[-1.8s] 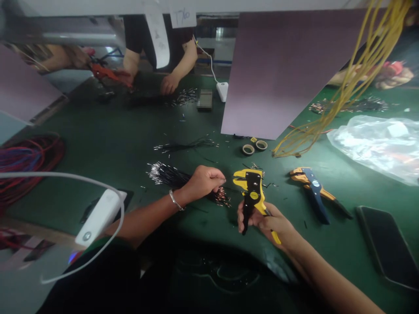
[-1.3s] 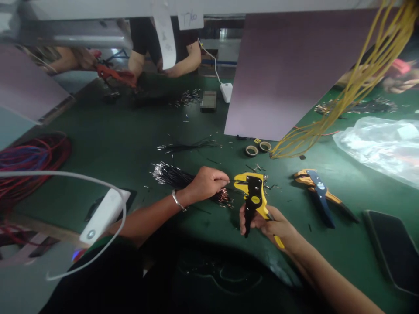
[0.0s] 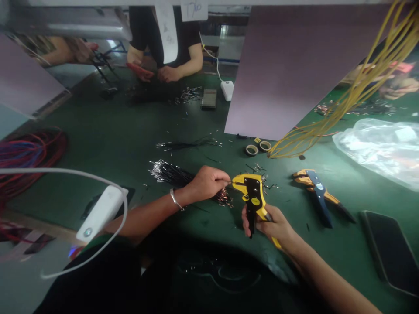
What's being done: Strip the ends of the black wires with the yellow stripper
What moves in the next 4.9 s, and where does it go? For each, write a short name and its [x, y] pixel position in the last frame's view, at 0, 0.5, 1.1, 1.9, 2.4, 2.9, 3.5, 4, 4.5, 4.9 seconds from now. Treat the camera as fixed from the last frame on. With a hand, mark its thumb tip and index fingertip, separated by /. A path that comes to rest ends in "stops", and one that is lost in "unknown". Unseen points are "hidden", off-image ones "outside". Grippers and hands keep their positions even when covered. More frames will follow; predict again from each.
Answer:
yellow and black wire stripper: [255, 200] [257, 202] [257, 202] [260, 201] [259, 196] [262, 191] [260, 193] [260, 192] [261, 194] [289, 181]
short black wire: [231, 182] [231, 183] [230, 182] [230, 183] [229, 180] [232, 183] [228, 180] [229, 183] [227, 179] [223, 176]
left hand: [228, 182]/[231, 187] [228, 182]/[230, 188] [227, 182]/[228, 187] [229, 184]/[229, 189] [228, 182]/[228, 186] [229, 184]/[229, 189] [228, 182]/[227, 187] [229, 183]/[228, 187] [228, 182]/[227, 186] [224, 178]/[224, 182]
right hand: [258, 230]/[246, 214] [255, 230]/[248, 218] [257, 235]/[251, 223] [265, 234]/[253, 219] [265, 232]/[252, 216] [267, 230]/[253, 215] [270, 229]/[254, 215] [272, 228]/[255, 214] [274, 226]/[255, 212] [290, 217]/[273, 201]

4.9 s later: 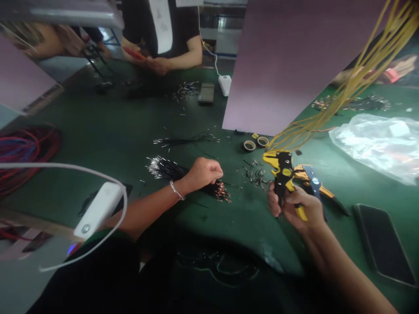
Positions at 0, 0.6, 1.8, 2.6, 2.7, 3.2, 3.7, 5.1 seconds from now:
yellow and black wire stripper: [285, 174] [240, 214] [225, 226] stops
short black wire: [221, 171] [218, 165] [240, 194] [241, 204] [243, 207] [243, 206] [239, 194] [237, 194]
left hand: [222, 173]/[221, 177] [218, 168]/[219, 172] [236, 191]/[237, 196] [237, 202]/[235, 209] [237, 207]/[234, 214] [241, 206]/[236, 214] [234, 194]/[233, 200] [232, 198]/[234, 204]
right hand: [286, 210]/[270, 195] [255, 233]/[239, 216] [244, 202]/[242, 201] [245, 207]/[240, 210] [247, 208]/[241, 213] [249, 205]/[245, 213] [248, 200]/[243, 205] [241, 199]/[238, 204]

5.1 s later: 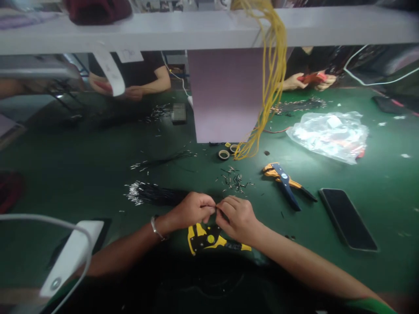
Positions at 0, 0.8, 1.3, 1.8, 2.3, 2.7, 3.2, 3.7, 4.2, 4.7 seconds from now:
yellow and black wire stripper: [211, 240] [211, 240] [211, 240] [211, 240] [211, 240] [211, 240] [211, 241] [246, 208] [236, 210] [231, 214]
short black wire: [215, 207] [216, 219] [219, 224] [215, 214] [215, 208] [212, 207] [208, 190] [205, 189] [205, 198] [204, 204]
left hand: [211, 211]/[214, 217] [214, 224]/[214, 227] [215, 230]/[217, 233] [211, 218]/[214, 217] [212, 213]/[213, 213] [211, 205]/[210, 206] [206, 193]/[206, 194] [201, 189]/[202, 191] [202, 201]/[204, 203] [202, 207]/[203, 208]
right hand: [219, 211]/[217, 216] [221, 217]/[219, 229] [222, 222]/[221, 230] [219, 217]/[216, 218] [219, 210]/[218, 209] [214, 213]/[214, 213] [223, 247]/[212, 231] [255, 222]/[237, 215] [245, 235]/[221, 217] [237, 239]/[213, 220]

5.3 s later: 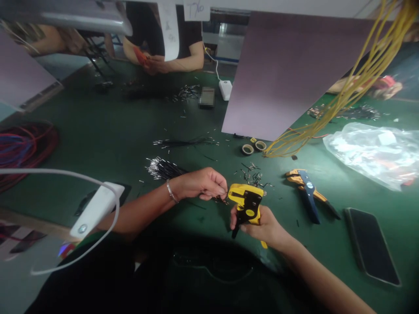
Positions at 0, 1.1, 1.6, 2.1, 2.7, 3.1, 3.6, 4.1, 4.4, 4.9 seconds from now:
yellow and black wire stripper: [249, 208] [248, 218] [247, 219] [248, 212] [248, 211] [247, 207] [247, 209] [244, 209] [247, 210] [252, 205]
short black wire: [227, 192] [221, 207] [221, 204] [225, 199] [225, 196] [224, 195] [224, 195] [220, 196] [223, 191] [221, 181]
left hand: [224, 196]/[224, 196] [218, 211]/[220, 210] [221, 207]/[221, 206] [224, 199]/[224, 199] [223, 196]/[224, 196] [222, 196]/[223, 195] [221, 196]/[222, 196] [220, 196]/[222, 197] [221, 191]/[223, 193] [222, 192]/[229, 185]
right hand: [238, 229]/[234, 218] [233, 237]/[232, 232] [234, 237]/[232, 232] [243, 237]/[233, 221] [236, 231]/[235, 222] [233, 225]/[233, 220] [230, 224]/[233, 221] [228, 226]/[235, 226] [228, 224]/[236, 223] [234, 218]/[238, 219]

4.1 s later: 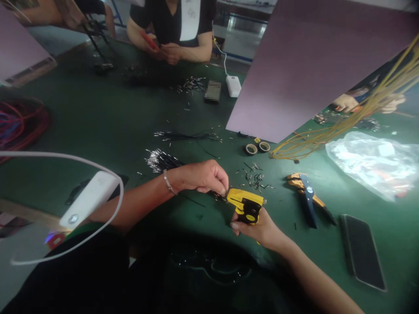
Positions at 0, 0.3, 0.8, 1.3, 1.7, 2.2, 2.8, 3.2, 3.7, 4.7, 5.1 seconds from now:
yellow and black wire stripper: [249, 210] [252, 211] [257, 207] [257, 211] [258, 212] [258, 211] [256, 212] [255, 213] [254, 214] [248, 215] [245, 211]
short black wire: [227, 194] [231, 190] [228, 179] [228, 181] [229, 183] stops
left hand: [227, 195]/[228, 196] [229, 190]/[230, 191] [229, 191]/[236, 184] [229, 197]/[237, 190] [229, 199]/[238, 193] [235, 197]/[240, 191] [238, 191]/[236, 191] [238, 192]/[235, 191] [238, 192]/[234, 192] [235, 193]/[231, 193] [237, 190]/[231, 191]
right hand: [231, 226]/[238, 226] [231, 224]/[239, 223] [238, 218]/[242, 219] [237, 220]/[242, 225] [237, 220]/[241, 225] [238, 219]/[241, 222] [236, 221]/[242, 222] [235, 223]/[241, 225] [233, 225]/[240, 226] [234, 229]/[239, 227] [237, 230]/[239, 224]

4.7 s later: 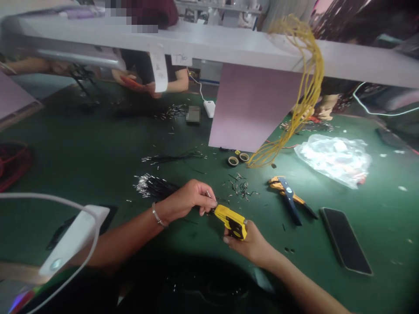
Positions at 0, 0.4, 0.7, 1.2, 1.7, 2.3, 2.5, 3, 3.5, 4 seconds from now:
yellow and black wire stripper: [234, 225] [232, 221] [233, 220] [237, 221] [238, 220] [241, 224] [242, 222] [243, 217] [239, 224] [239, 223]
short black wire: [211, 201] [212, 199] [215, 199] [215, 199] [213, 198] [208, 194] [207, 191] [211, 195] [214, 199] [214, 199]
left hand: [217, 206]/[214, 206] [218, 203]/[213, 205] [221, 203]/[215, 207] [220, 203]/[215, 207] [219, 199]/[214, 202] [211, 196]/[208, 198] [210, 193]/[207, 195] [214, 196]/[212, 198] [217, 201]/[216, 202] [218, 201]/[216, 204]
right hand: [223, 241]/[228, 239] [227, 242]/[227, 236] [231, 244]/[230, 235] [238, 249]/[232, 234] [248, 250]/[230, 232] [243, 252]/[226, 234] [242, 251]/[226, 231] [241, 247]/[227, 229] [234, 252]/[222, 240] [229, 246]/[223, 239]

